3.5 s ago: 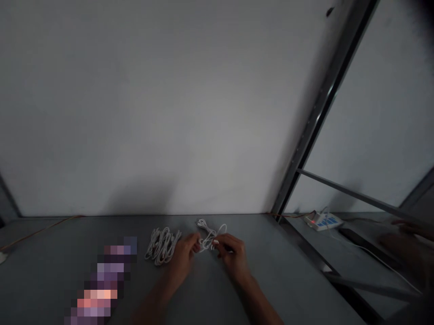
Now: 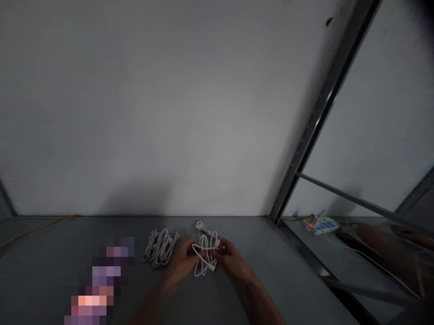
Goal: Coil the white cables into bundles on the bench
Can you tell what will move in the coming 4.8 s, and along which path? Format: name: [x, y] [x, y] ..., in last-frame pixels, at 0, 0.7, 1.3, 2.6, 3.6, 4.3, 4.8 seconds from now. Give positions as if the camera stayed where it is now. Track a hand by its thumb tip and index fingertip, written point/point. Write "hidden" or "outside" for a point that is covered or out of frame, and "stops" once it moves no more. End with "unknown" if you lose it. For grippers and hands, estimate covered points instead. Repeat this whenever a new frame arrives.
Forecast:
white cable: [206, 253] [206, 249] [205, 249] [202, 252] [207, 239] [209, 237] [202, 247]
left hand: [210, 251]/[202, 253] [203, 249]/[205, 239] [206, 246]/[204, 237] unknown
right hand: [211, 252]/[219, 250] [214, 244]/[221, 247] [214, 243]/[223, 247] [208, 246]/[210, 252] [217, 237]/[215, 235] [213, 239]/[200, 243] [209, 241]/[202, 257]

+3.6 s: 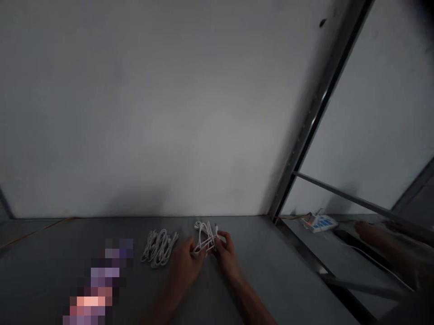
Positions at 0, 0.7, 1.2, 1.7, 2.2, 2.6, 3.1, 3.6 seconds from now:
white cable: [205, 239] [208, 238] [201, 248] [204, 258] [174, 235] [187, 241] [207, 254] [202, 250]
left hand: [205, 247]/[198, 254] [208, 256]/[206, 233] [206, 252]/[197, 227] [204, 247]/[207, 249] [171, 227]/[176, 242] [184, 232]/[188, 248] [201, 243]/[206, 246] [198, 240]/[200, 249]
right hand: [216, 237]/[214, 235] [212, 239]/[199, 244] [208, 241]/[201, 257] unknown

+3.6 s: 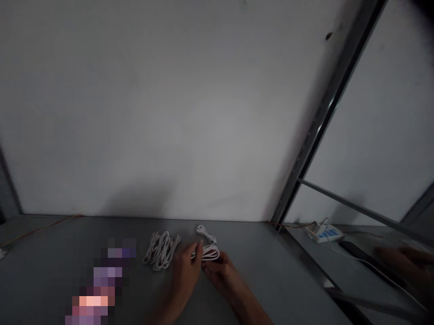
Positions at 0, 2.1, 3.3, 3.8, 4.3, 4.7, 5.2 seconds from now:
left hand: [201, 243]/[202, 253] [205, 255]/[216, 245] [209, 254]/[214, 239] [208, 253]/[214, 241] [208, 255]/[215, 246] [212, 251]/[211, 239] [209, 251]/[211, 249]
right hand: [203, 264]/[202, 258] [208, 251]/[205, 260] [210, 253]/[209, 260] [210, 253]/[209, 254] [211, 252]/[210, 261] [212, 249]/[213, 259] [205, 262]/[203, 272]

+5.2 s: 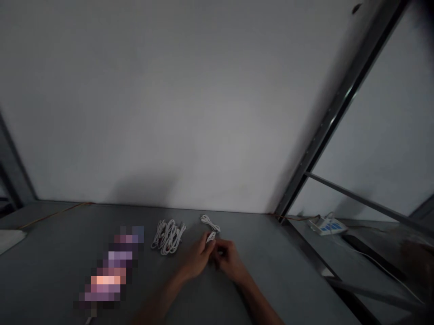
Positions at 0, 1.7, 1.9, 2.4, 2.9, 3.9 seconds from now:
left hand: [214, 239]/[215, 238] [214, 244]/[214, 251] [215, 244]/[215, 249] [214, 247]/[219, 245] [213, 245]/[216, 246] [212, 246]/[215, 248]
right hand: [210, 249]/[208, 258] [214, 242]/[212, 247] [213, 244]/[210, 249] [213, 240]/[215, 249] [213, 239]/[217, 244] [215, 241]/[218, 250]

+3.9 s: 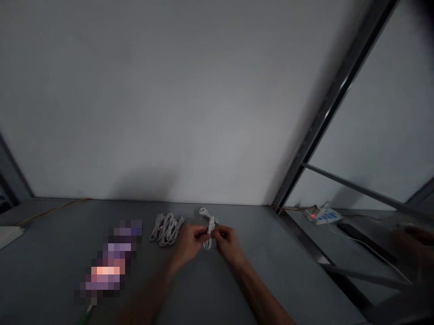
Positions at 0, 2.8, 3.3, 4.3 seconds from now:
white cable: [210, 234] [182, 225] [182, 227] [183, 230]
white cable: [207, 215] [212, 218] [215, 224] [207, 231]
left hand: [210, 237]/[213, 239] [187, 231]/[188, 236] [193, 218]/[193, 221] [207, 227]/[208, 236]
right hand: [212, 232]/[215, 240] [213, 224]/[212, 221] [215, 230]/[215, 231] [211, 230]/[211, 236]

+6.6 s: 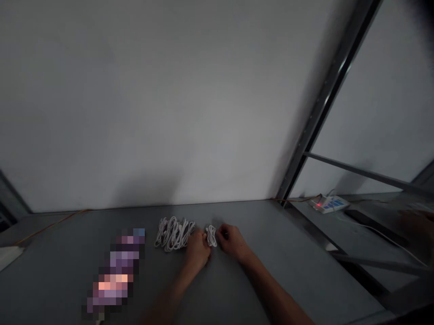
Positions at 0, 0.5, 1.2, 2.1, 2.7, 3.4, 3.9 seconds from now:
left hand: [203, 237]/[209, 243] [205, 242]/[210, 248] [205, 238]/[210, 248] [206, 239]/[210, 246] [205, 239]/[209, 247] [203, 239]/[208, 249] [214, 238]/[206, 235]
right hand: [217, 233]/[216, 239] [220, 239]/[221, 246] [217, 236]/[218, 241] [222, 239]/[222, 245] [222, 234]/[220, 238] [222, 235]/[219, 240] [222, 242]/[220, 245]

